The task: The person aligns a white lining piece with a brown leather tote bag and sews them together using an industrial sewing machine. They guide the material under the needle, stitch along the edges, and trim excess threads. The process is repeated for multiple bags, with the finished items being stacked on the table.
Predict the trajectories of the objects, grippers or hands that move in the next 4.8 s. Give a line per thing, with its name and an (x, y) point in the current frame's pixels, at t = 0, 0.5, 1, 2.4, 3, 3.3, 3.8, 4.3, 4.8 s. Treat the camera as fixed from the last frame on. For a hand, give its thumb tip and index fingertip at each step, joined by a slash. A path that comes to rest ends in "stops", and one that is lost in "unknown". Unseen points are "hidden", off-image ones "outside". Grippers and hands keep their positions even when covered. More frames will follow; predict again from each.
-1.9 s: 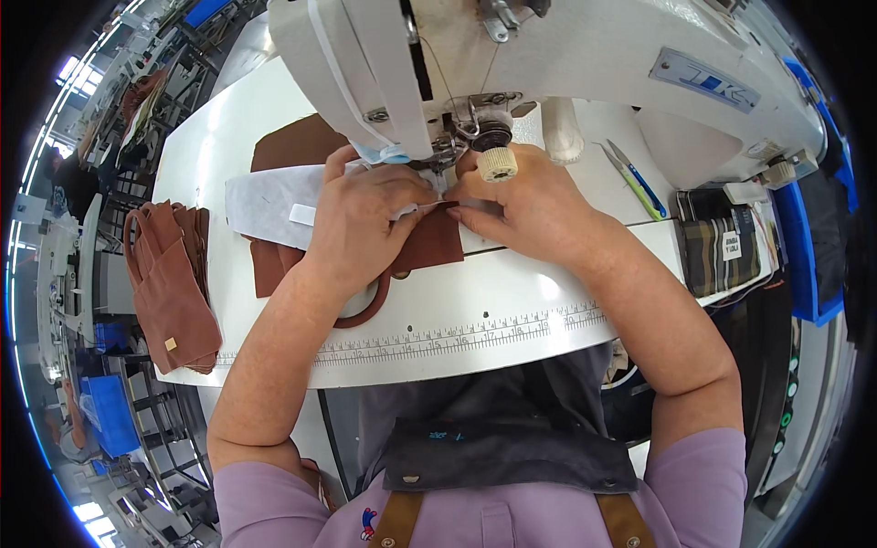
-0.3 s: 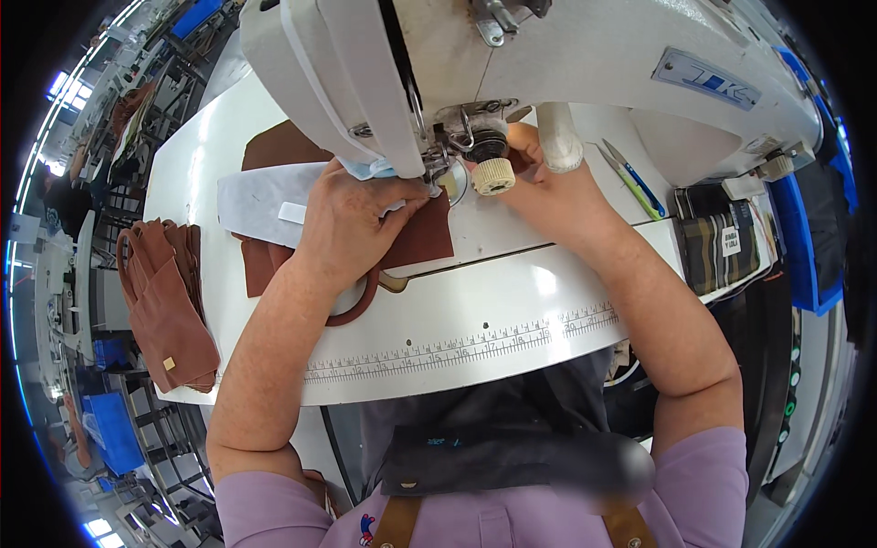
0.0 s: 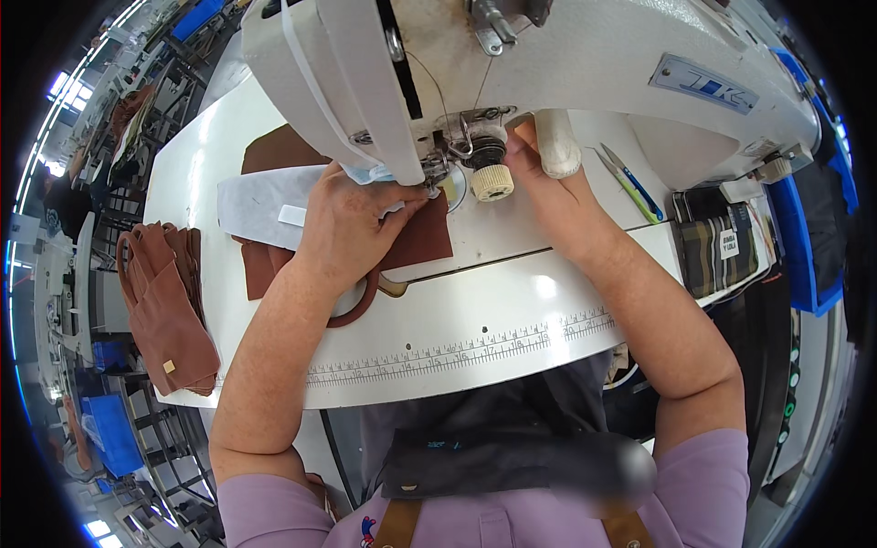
brown leather tote bag panel with white lining: (326, 222) (328, 230) (330, 233) (402, 396) (314, 446) (283, 434) (293, 453) (298, 459) (234, 487)
left hand: (411, 207)/(417, 197) (416, 215)/(419, 207) (406, 210)/(409, 192) (277, 402)/(290, 390) (232, 385)/(223, 347) (185, 388)/(196, 364) (203, 428)/(200, 400) (205, 453)/(200, 416) (195, 448)/(202, 435)
right hand: (495, 137)/(479, 146) (493, 116)/(483, 162) (483, 123)/(477, 172) (394, 357)/(470, 351) (263, 414)/(288, 361) (349, 385)/(322, 334) (361, 408)/(373, 397) (367, 411)/(365, 390) outside/(434, 547)

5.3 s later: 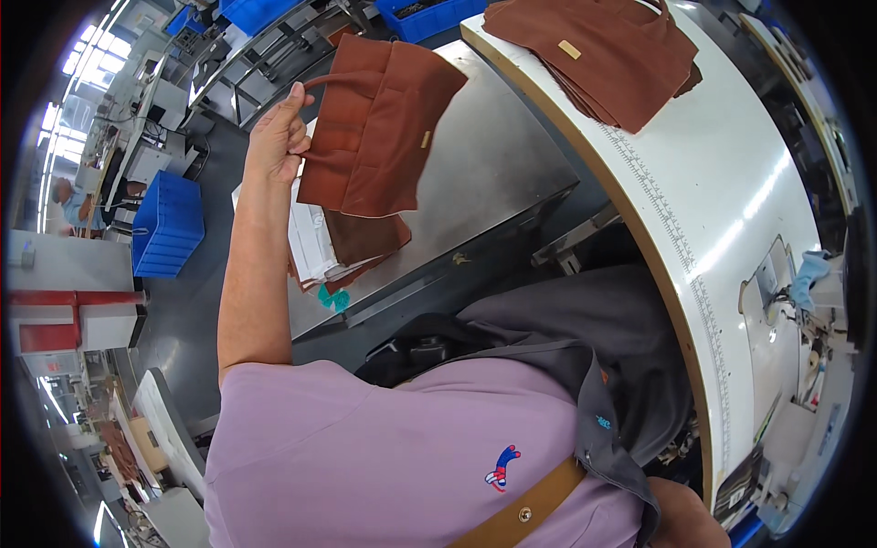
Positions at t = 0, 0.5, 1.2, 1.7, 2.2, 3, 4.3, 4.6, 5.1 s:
brown leather tote bag panel with white lining: (375, 129) (336, 192) (445, 273) stops
brown leather tote bag panel with white lining: (598, 44) (598, 44) (598, 44) (597, 54) (612, 50) outside (686, 356) (685, 355) (729, 355)
left hand: (298, 83)/(309, 98) (259, 160)/(272, 171) (329, 119)/(320, 111) (670, 39)/(647, 17) outside outside (750, 347)/(772, 316) (742, 308)/(757, 282) (697, 461)/(720, 443)

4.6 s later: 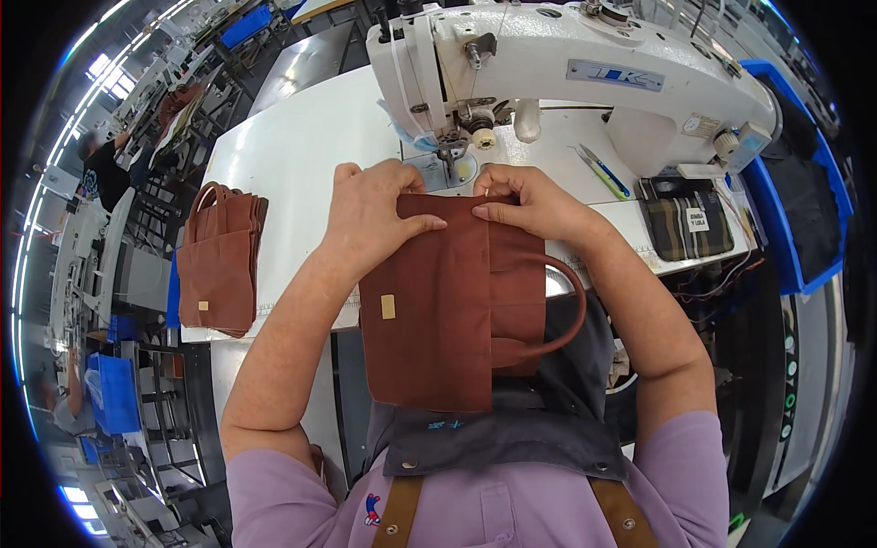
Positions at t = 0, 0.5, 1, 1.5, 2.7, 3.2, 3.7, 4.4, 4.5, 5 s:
brown leather tote bag panel with white lining: (459, 301) (455, 266) (463, 310) (462, 311) (455, 334) (453, 334) (452, 331) (459, 305) (463, 296) (473, 297)
left hand: (434, 221)/(412, 196) (527, 359)/(524, 322) (446, 276)/(429, 257) (442, 292)/(414, 264) (414, 322)/(400, 320) (410, 317)/(388, 322) (411, 308)/(388, 307) (441, 217)/(434, 211) (443, 203)/(436, 194) (440, 184)/(436, 180)
right hand: (475, 214)/(476, 205) (480, 226)/(474, 215) (476, 270)/(472, 251) (457, 278)/(457, 262) (443, 309)/(461, 306) (439, 304)/(460, 302) (443, 292)/(449, 284) (466, 213)/(472, 208) (472, 195)/(477, 192) (477, 187)/(472, 182)

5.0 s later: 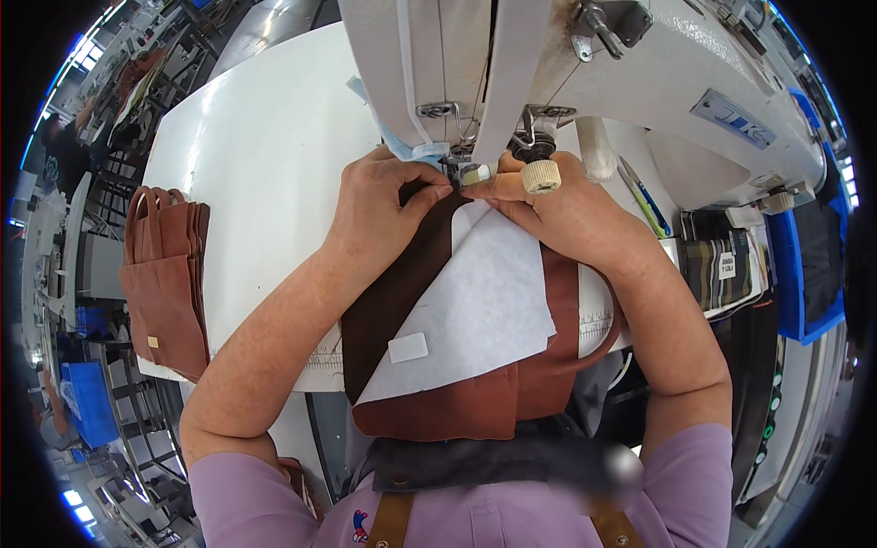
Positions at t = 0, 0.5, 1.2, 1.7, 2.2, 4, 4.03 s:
brown leather tote bag panel with white lining: (463, 312) (465, 304) (458, 300) (455, 296) (453, 294) (354, 212) (354, 212)
left hand: (436, 189)/(431, 182) (442, 179)/(441, 165) (437, 179)/(422, 160) (471, 250)/(458, 192) (467, 250)/(457, 193) (438, 224)/(440, 178) (437, 224)/(439, 178)
right hand: (487, 201)/(480, 191) (500, 195)/(496, 181) (497, 189)/(491, 177) (494, 183)/(482, 168) (491, 182)/(480, 170) (475, 225)/(476, 183) (475, 226)/(476, 183)

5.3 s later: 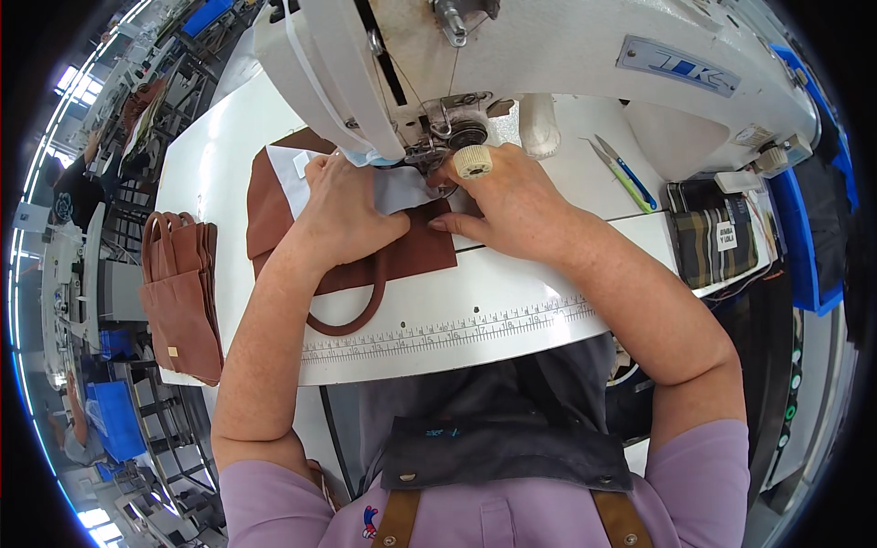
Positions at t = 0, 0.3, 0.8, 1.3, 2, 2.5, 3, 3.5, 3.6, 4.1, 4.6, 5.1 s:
brown leather tote bag panel with white lining: (345, 219) (347, 218) (349, 218) (348, 219) (346, 219) (338, 213) (339, 193) (339, 192) (340, 192) (340, 205) (340, 312) (322, 334)
left hand: (398, 214)/(391, 156) (403, 213)/(403, 161) (401, 216)/(402, 172) (400, 208)/(418, 189) (405, 215)/(418, 191) (404, 214)/(422, 190) (403, 187)/(424, 171) (405, 187)/(424, 172) (405, 188)/(423, 172) (406, 196)/(416, 177) (377, 271)/(360, 260) (174, 315)/(172, 347)
right hand: (446, 221)/(444, 184) (442, 223)/(447, 181) (438, 216)/(442, 182) (440, 221)/(445, 186) (452, 225)/(449, 195) (462, 227)/(461, 200) (458, 206)/(464, 177) (491, 119)/(487, 149) (493, 110)/(485, 145) (481, 117)/(476, 147) (454, 132)/(459, 161) (454, 228)/(453, 233)

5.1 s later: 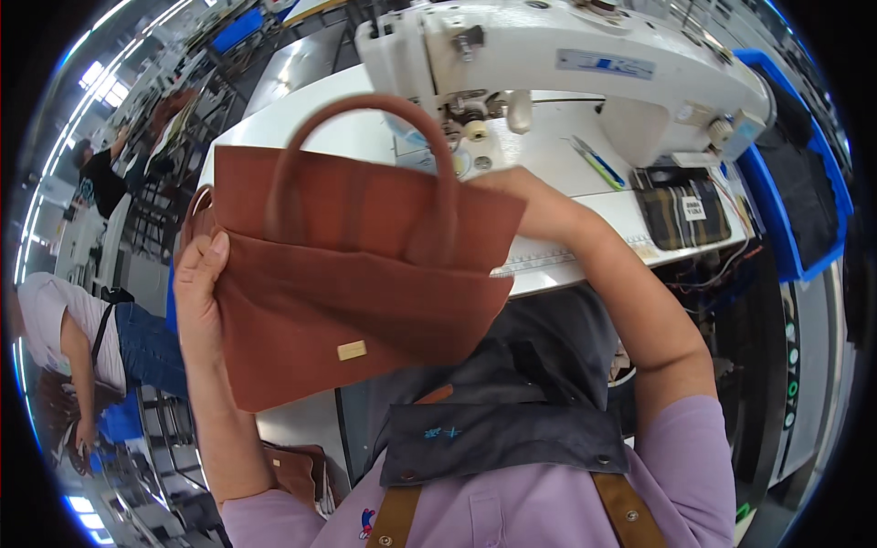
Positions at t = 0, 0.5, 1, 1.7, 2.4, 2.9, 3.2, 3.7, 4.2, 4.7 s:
brown leather tote bag panel with white lining: (356, 267) (413, 297) (417, 289) (405, 284) (385, 275) (386, 294) (389, 305) (388, 321) (386, 327) (383, 333)
left hand: (233, 240)/(224, 266) (299, 296)/(319, 285) (320, 309)/(331, 304) (337, 339)/(319, 317) (452, 309)/(421, 310) (317, 255)/(301, 277) (384, 231)/(376, 190) (411, 279)/(373, 258) (420, 301)/(371, 257) (400, 281)/(379, 262)
right hand: (463, 195)/(462, 207) (543, 267)/(511, 274) (546, 242)/(524, 239) (440, 210)/(439, 220) (434, 211)/(437, 214) (421, 219)/(438, 226) (415, 236)/(430, 232) (417, 268)/(417, 253) (425, 284)/(421, 263) (416, 291)/(423, 284)

